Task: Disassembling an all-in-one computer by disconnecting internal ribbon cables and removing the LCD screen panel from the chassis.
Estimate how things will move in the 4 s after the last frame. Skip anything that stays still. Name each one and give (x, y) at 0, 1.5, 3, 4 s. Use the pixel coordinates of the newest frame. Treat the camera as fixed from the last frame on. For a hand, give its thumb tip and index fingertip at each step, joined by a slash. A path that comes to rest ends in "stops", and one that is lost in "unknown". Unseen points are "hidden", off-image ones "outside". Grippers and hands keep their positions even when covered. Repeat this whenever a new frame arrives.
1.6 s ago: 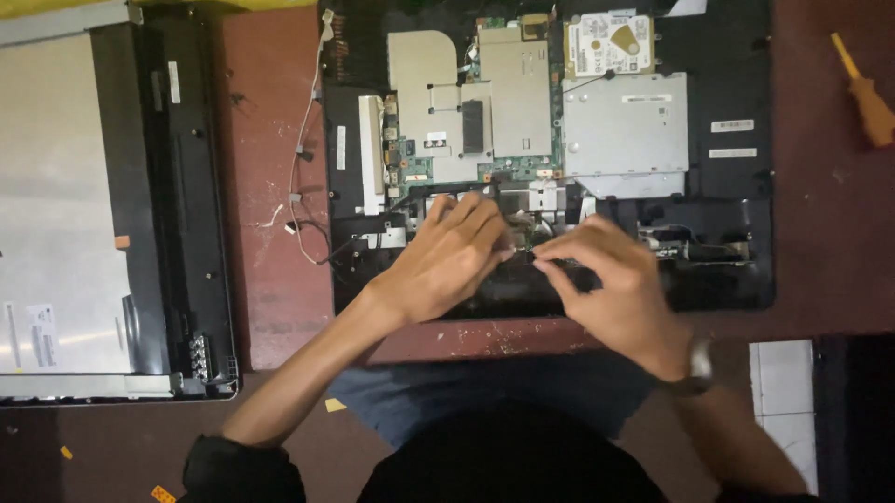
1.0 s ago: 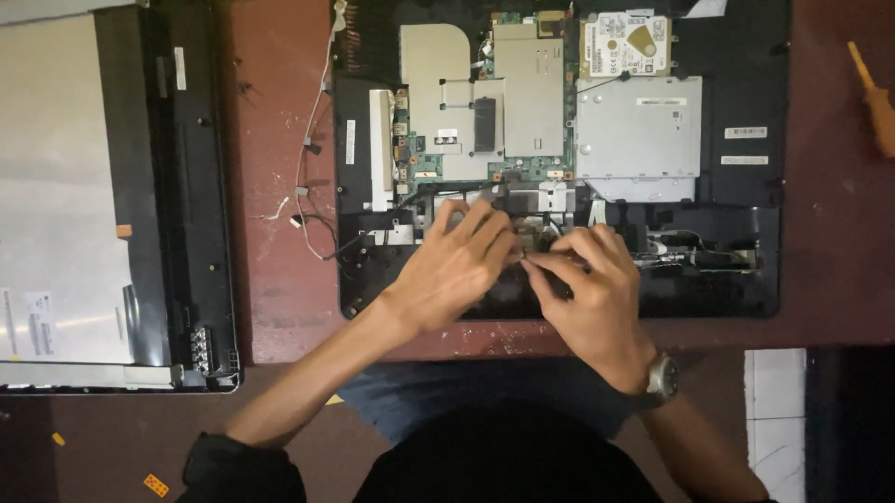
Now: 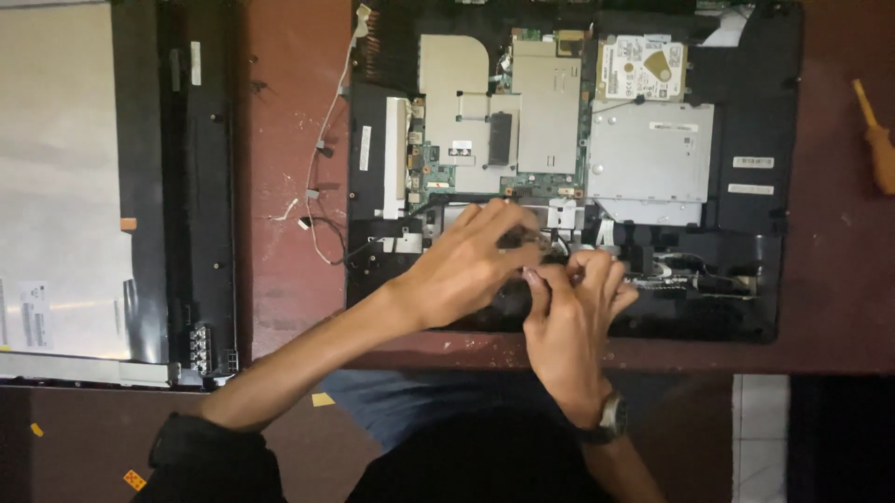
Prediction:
small narrow circuit board: hidden (512, 259) (538, 261) (521, 265)
left hand: (511, 267)/(531, 259) (509, 267)/(540, 241) (530, 277)/(527, 270) (519, 273)/(524, 261)

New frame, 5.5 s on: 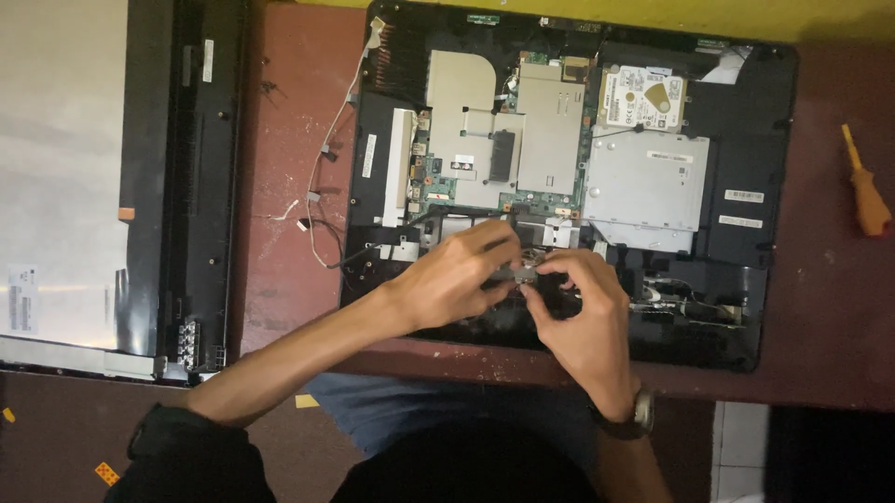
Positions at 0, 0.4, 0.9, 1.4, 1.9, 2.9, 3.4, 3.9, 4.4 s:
thin wire bundle with white plug: (537, 268) (537, 268) (539, 269) (537, 268) (537, 269) (560, 251) (548, 244) (539, 237) (553, 244)
left hand: (507, 285)/(513, 269) (507, 285)/(511, 270) (511, 283)/(514, 271) (511, 286)/(510, 276) (509, 282)/(507, 276) (522, 252)/(534, 239) (529, 248)/(536, 241) (526, 267)/(530, 245) (513, 295)/(512, 261)
right hand: (526, 285)/(538, 273) (527, 283)/(537, 270) (529, 283)/(539, 271) (531, 285)/(538, 270) (532, 284)/(539, 270) (567, 246)/(565, 238) (546, 249)/(542, 238) (548, 246)/(543, 238) (571, 222)/(567, 176)

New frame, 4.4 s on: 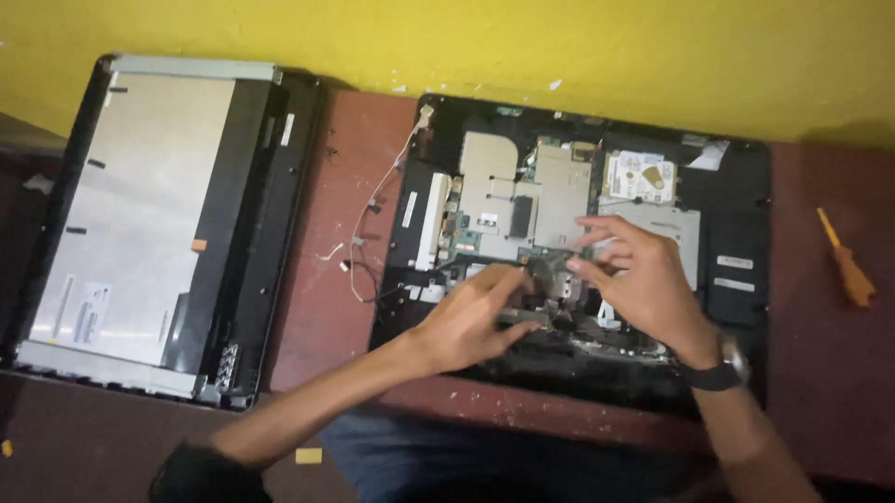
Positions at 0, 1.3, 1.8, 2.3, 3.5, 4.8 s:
silver LCD panel: (151, 224) (152, 221) (128, 216) (238, 97) (687, 117) (588, 202)
grey display cable with yellow connector: (369, 201) (369, 201) (369, 201) hidden (322, 231) (355, 321)
left hand: (526, 329)/(525, 296) (129, 241)/(73, 228) (24, 152)/outside outside (283, 160)/(308, 145) (410, 219)/(414, 232)
right hand: (577, 266)/(574, 227) (623, 305)/(616, 287) (653, 259)/(651, 251) (661, 176)/(685, 69) outside (735, 197)/(754, 174)

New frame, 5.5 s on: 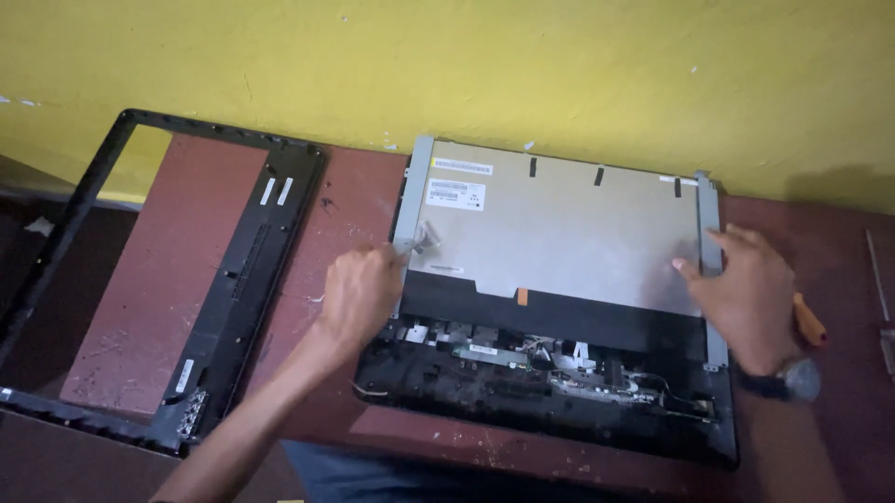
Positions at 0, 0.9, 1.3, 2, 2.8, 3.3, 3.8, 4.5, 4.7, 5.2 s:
grey display cable with yellow connector: (385, 286) (453, 257) (441, 226) (573, 294) (568, 293) stops
left hand: (399, 257)/(387, 275) (465, 269)/(472, 241) (448, 195)/(482, 202) (488, 272)/(491, 262) (475, 290)/(480, 277) (472, 295)/(481, 280) (469, 297)/(485, 272) (471, 295)/(486, 268) stops
right hand: (676, 263)/(705, 230) (484, 293)/(485, 281) (502, 272)/(500, 230) (505, 255)/(506, 242) (498, 281)/(493, 270) (498, 283)/(492, 274) (495, 286)/(489, 275) (505, 300)/(485, 273) stops

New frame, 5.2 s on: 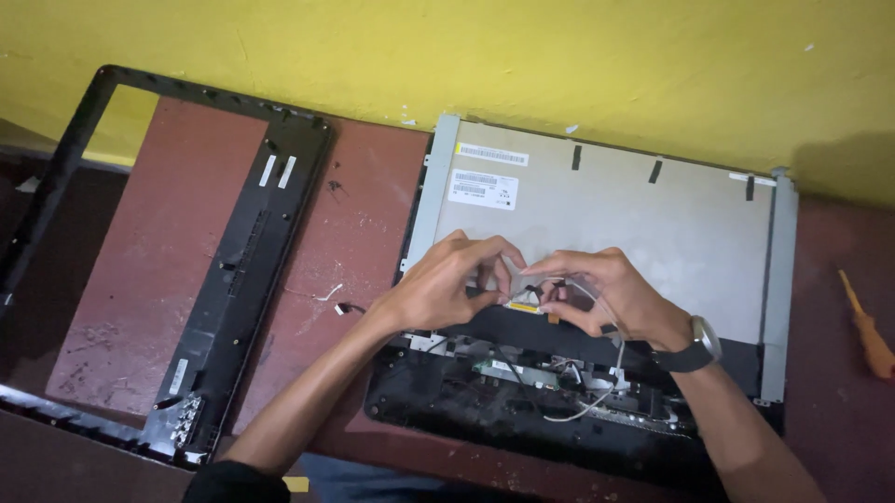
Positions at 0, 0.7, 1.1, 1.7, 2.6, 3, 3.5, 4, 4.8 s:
left hand: (498, 303)/(524, 273) (496, 304)/(522, 277) (498, 303)/(521, 278) (500, 303)/(518, 283) (500, 300)/(512, 287) (502, 301)/(509, 291) (505, 302)/(512, 287) (436, 226)/(418, 203) (433, 219)/(411, 232)
right hand: (540, 310)/(517, 273) (543, 307)/(530, 270) (542, 306)/(530, 274) (540, 308)/(531, 284) (544, 309)/(534, 286) (543, 308)/(537, 288) (542, 306)/(535, 291) (698, 267)/(701, 233) (782, 266)/(787, 267)

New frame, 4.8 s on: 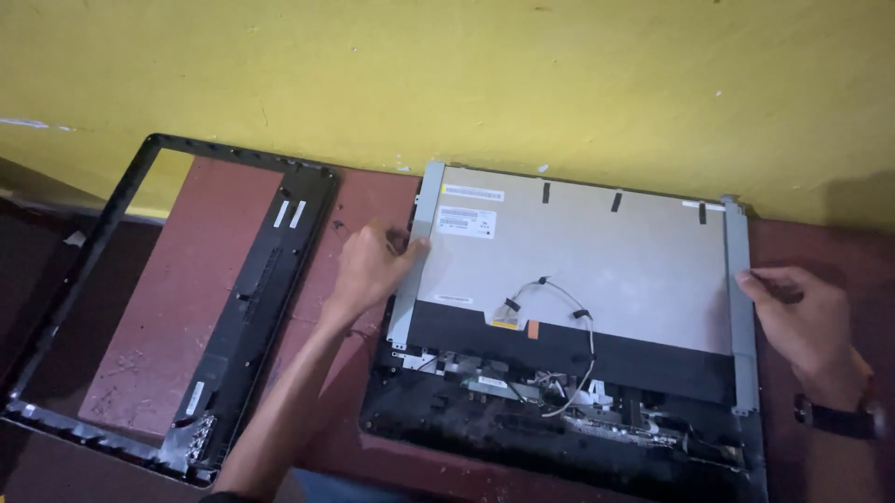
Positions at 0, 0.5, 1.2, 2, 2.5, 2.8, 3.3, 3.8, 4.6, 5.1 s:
silver LCD panel: (573, 279) (583, 273) (633, 216) (640, 235) (643, 241) (626, 249) (589, 255) (582, 267) (576, 264) (572, 268)
thin wire bundle with white plug: (551, 381) (551, 381) (551, 381) (551, 381) (551, 381) (559, 363) (550, 355) stops
left hand: (427, 244)/(409, 256) (430, 227)/(406, 256) (405, 196)/(377, 193) (521, 176)/(472, 57) (560, 173)/(508, 167) (558, 179)/(512, 169) (545, 196)/(491, 185) (539, 223)/(491, 201) (541, 219)/(486, 201) (532, 224)/(487, 205)
right hand: (742, 277)/(750, 278) (768, 256)/(771, 273) outside (883, 302)/(875, 319) (638, 390)/(638, 397) (550, 367)/(558, 350) (557, 355)/(554, 342) (549, 343)/(534, 345) (562, 370)/(540, 335) (556, 352)/(543, 343)

